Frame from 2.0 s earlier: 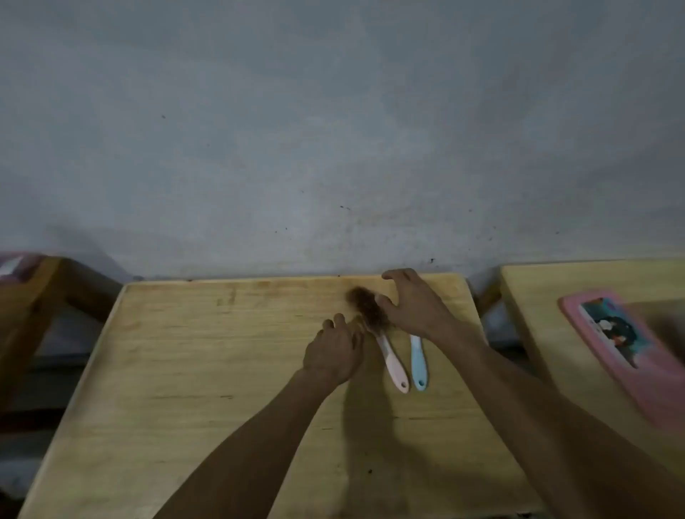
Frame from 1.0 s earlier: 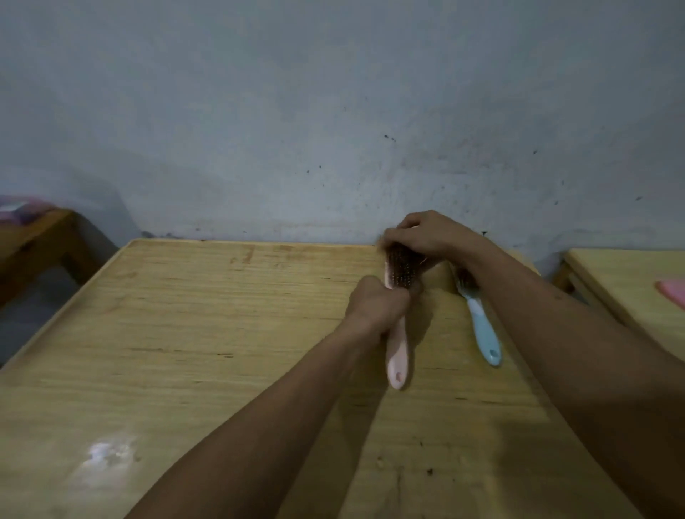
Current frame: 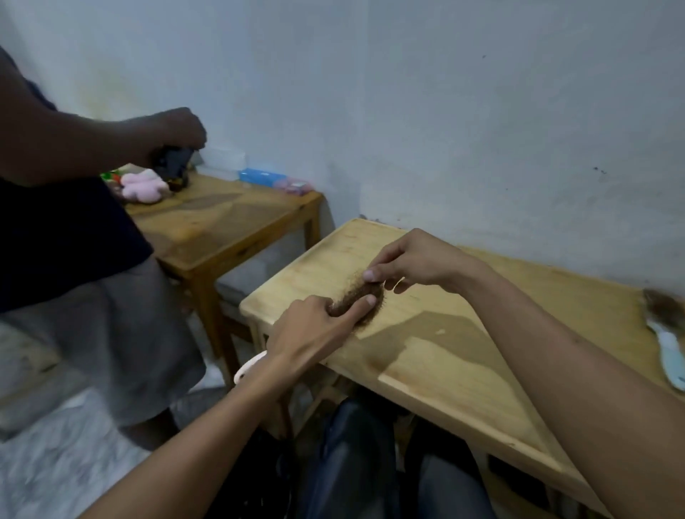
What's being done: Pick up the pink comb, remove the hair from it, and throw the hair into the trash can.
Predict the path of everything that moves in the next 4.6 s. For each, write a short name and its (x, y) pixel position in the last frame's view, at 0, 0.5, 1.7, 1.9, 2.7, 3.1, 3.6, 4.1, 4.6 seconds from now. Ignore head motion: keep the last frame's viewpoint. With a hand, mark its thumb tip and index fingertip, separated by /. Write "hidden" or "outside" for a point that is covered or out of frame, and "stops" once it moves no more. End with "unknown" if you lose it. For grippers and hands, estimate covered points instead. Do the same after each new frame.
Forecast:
pink hairbrush: (312, 330) (176, 400) outside outside outside outside (114, 516) outside outside
clump of brown hair: (360, 297) (224, 352) (154, 495) (139, 491) (157, 478) (163, 468) (158, 477) (170, 460) (180, 467)
left hand: (375, 293)/(339, 329) (228, 354)/(210, 393) outside (127, 500)/outside (122, 500)/outside (66, 518)/outside (127, 472)/(115, 518) (110, 479)/outside (104, 484)/(93, 506)
right hand: (365, 277)/(368, 277) (240, 318)/(244, 328) (216, 383)/(221, 388) (180, 404)/(194, 415) (155, 426)/(174, 415) (197, 439)/(204, 444) (152, 448)/(157, 454) (208, 404)/(211, 402) (201, 423)/(202, 425)

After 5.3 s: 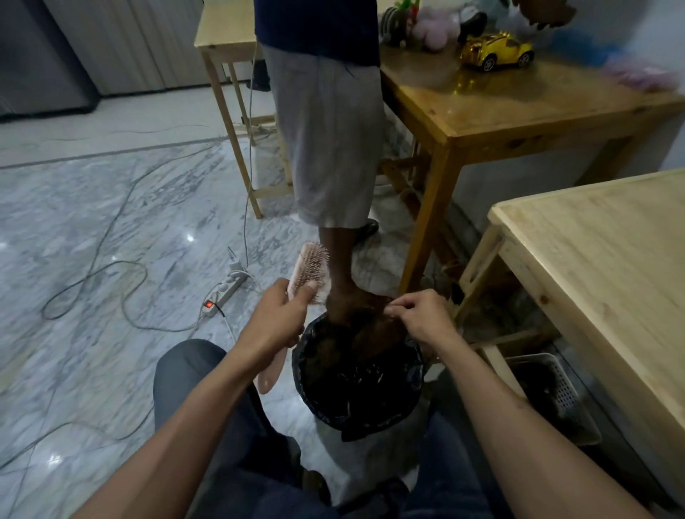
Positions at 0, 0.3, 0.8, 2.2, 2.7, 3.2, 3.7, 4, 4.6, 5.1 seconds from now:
pink hairbrush: (293, 304) (317, 311) (310, 302) (308, 297) (323, 314) (312, 307) (314, 309) (304, 298) (317, 303) (302, 293)
clump of brown hair: (362, 330) (354, 333) (348, 325) (357, 344) (342, 347) (348, 346) (345, 347) (358, 342) (344, 351) (340, 342)
left hand: (314, 278)/(304, 296) (334, 309)/(326, 307) (322, 302)/(322, 296) (317, 294)/(314, 286) (328, 319)/(331, 298) (315, 317)/(324, 298) (316, 318)/(328, 308) (304, 308)/(310, 299) (319, 311)/(331, 300) (298, 303)/(304, 297)
right hand: (387, 305)/(386, 307) (379, 315)/(375, 282) (385, 313)/(385, 314) (371, 308)/(368, 313) (348, 313)/(344, 310) (366, 321)/(358, 302) (350, 299)/(349, 308) (364, 299)/(362, 308) (354, 291)/(351, 306) (369, 327)/(370, 296)

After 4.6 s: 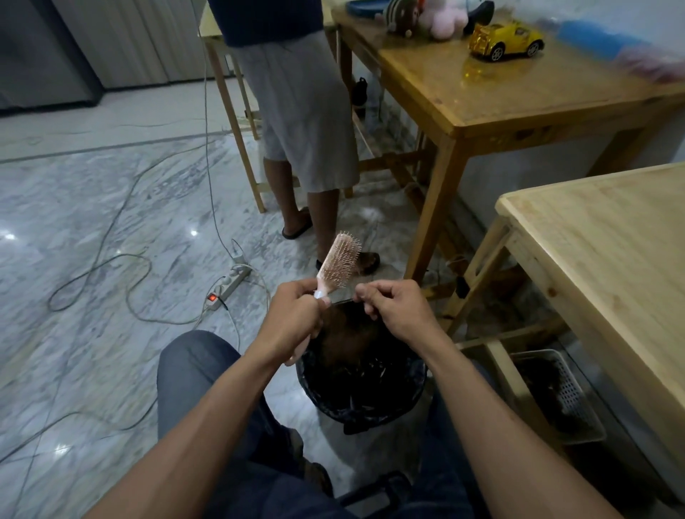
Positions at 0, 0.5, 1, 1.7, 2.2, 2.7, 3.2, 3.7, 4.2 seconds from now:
pink hairbrush: (320, 294) (305, 284) (325, 288) (332, 299) (328, 292) (341, 296) (314, 260) (331, 302) (341, 313)
clump of brown hair: (348, 340) (344, 332) (355, 337) (350, 335) (348, 338) (347, 325) (369, 365) (362, 369) (362, 369)
left hand: (322, 302)/(334, 291) (301, 294)/(307, 288) (324, 295)/(330, 285) (333, 298)/(344, 309) (328, 291)/(341, 293) (350, 291)/(362, 297) (315, 260)/(324, 266) (341, 294)/(346, 308) (352, 302)/(357, 300)
right hand: (358, 283)/(354, 298) (372, 319)/(373, 288) (371, 308)/(365, 312) (360, 279)/(335, 306) (388, 304)/(379, 332) (379, 283)/(346, 293) (390, 314)/(363, 339) (370, 312)/(369, 317) (374, 270)/(371, 278)

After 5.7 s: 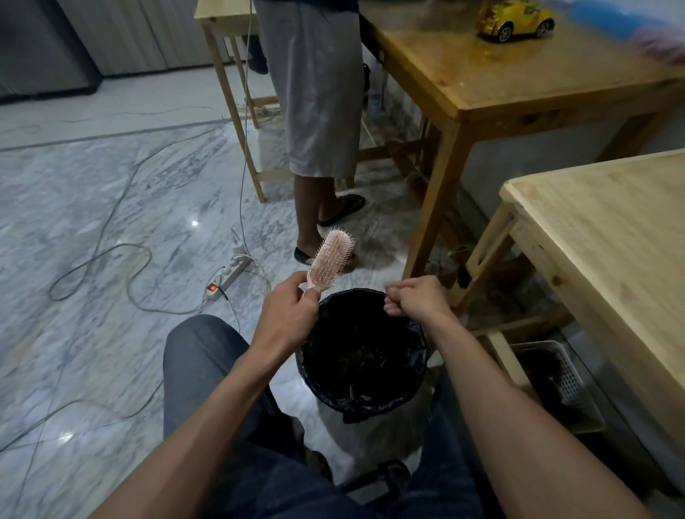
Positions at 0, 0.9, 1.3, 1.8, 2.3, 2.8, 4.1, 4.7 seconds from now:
pink hairbrush: (312, 291) (305, 293) (306, 282) (311, 283) (320, 289) (328, 294) (309, 287) (314, 287)
left hand: (319, 282)/(324, 277) (306, 288)/(311, 282) (310, 275)/(316, 268) (315, 276)/(319, 265) (324, 280)/(329, 270) (335, 289)/(340, 282) (309, 292)/(314, 276) (316, 292)/(321, 273)
right hand: (393, 290)/(388, 292) (372, 280)/(373, 289) (384, 307)/(389, 320) (399, 317)/(387, 311) (383, 308)/(382, 305) (360, 261)/(361, 270) (400, 261)/(394, 264) (373, 275)/(374, 283)

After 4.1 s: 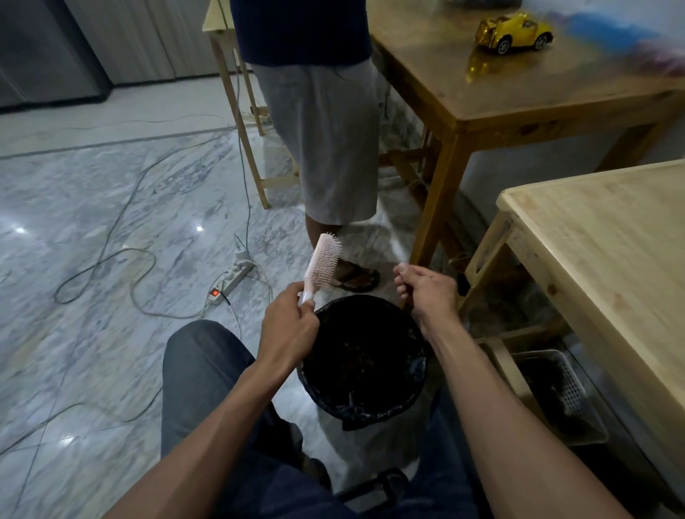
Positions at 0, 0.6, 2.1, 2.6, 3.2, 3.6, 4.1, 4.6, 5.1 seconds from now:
pink hairbrush: (308, 293) (314, 293) (316, 299) (320, 306) (304, 285) (319, 298) (323, 309) (302, 302) (296, 294)
left hand: (308, 298)/(314, 282) (315, 298)/(321, 279) (317, 304)/(322, 285) (319, 306)/(332, 293) (303, 288)/(307, 270) (318, 301)/(323, 283) (321, 308)/(329, 297) (299, 306)/(314, 291) (296, 296)/(303, 284)
right hand: (399, 269)/(393, 271) (372, 281)/(373, 289) (372, 318)/(376, 289) (370, 273)/(365, 279) (379, 308)/(372, 315) (378, 305)/(380, 299) (385, 302)/(395, 270) (359, 283)/(356, 288) (374, 327)/(355, 306)

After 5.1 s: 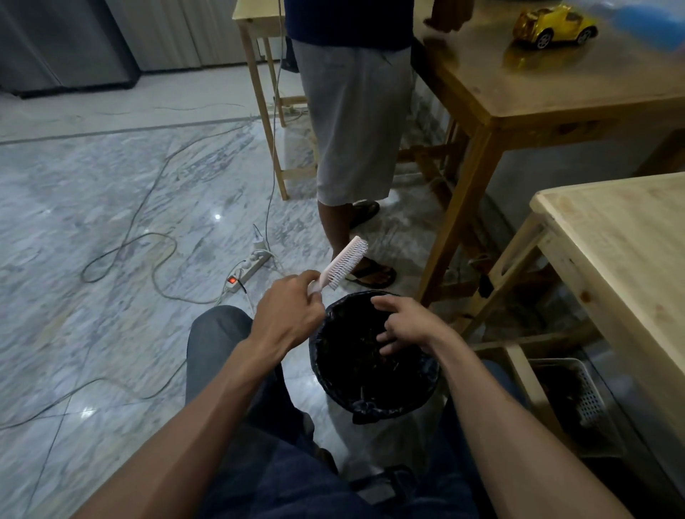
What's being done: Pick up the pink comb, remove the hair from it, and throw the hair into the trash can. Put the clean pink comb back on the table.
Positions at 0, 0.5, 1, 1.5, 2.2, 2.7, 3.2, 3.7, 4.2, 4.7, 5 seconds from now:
pink hairbrush: (317, 287) (334, 301) (345, 301) (339, 290) (370, 271) (530, 197) outside outside outside outside outside
left hand: (317, 288)/(324, 277) (333, 300)/(340, 289) (343, 302)/(348, 305) (335, 301)/(347, 291) (377, 276)/(373, 271) (529, 209)/(542, 191) outside outside outside unknown
right hand: (392, 324)/(373, 302) (379, 279)/(384, 277) (378, 285)/(380, 290) (368, 281)/(368, 291) (405, 221)/(399, 226) (623, 126)/(624, 124) outside outside outside unknown

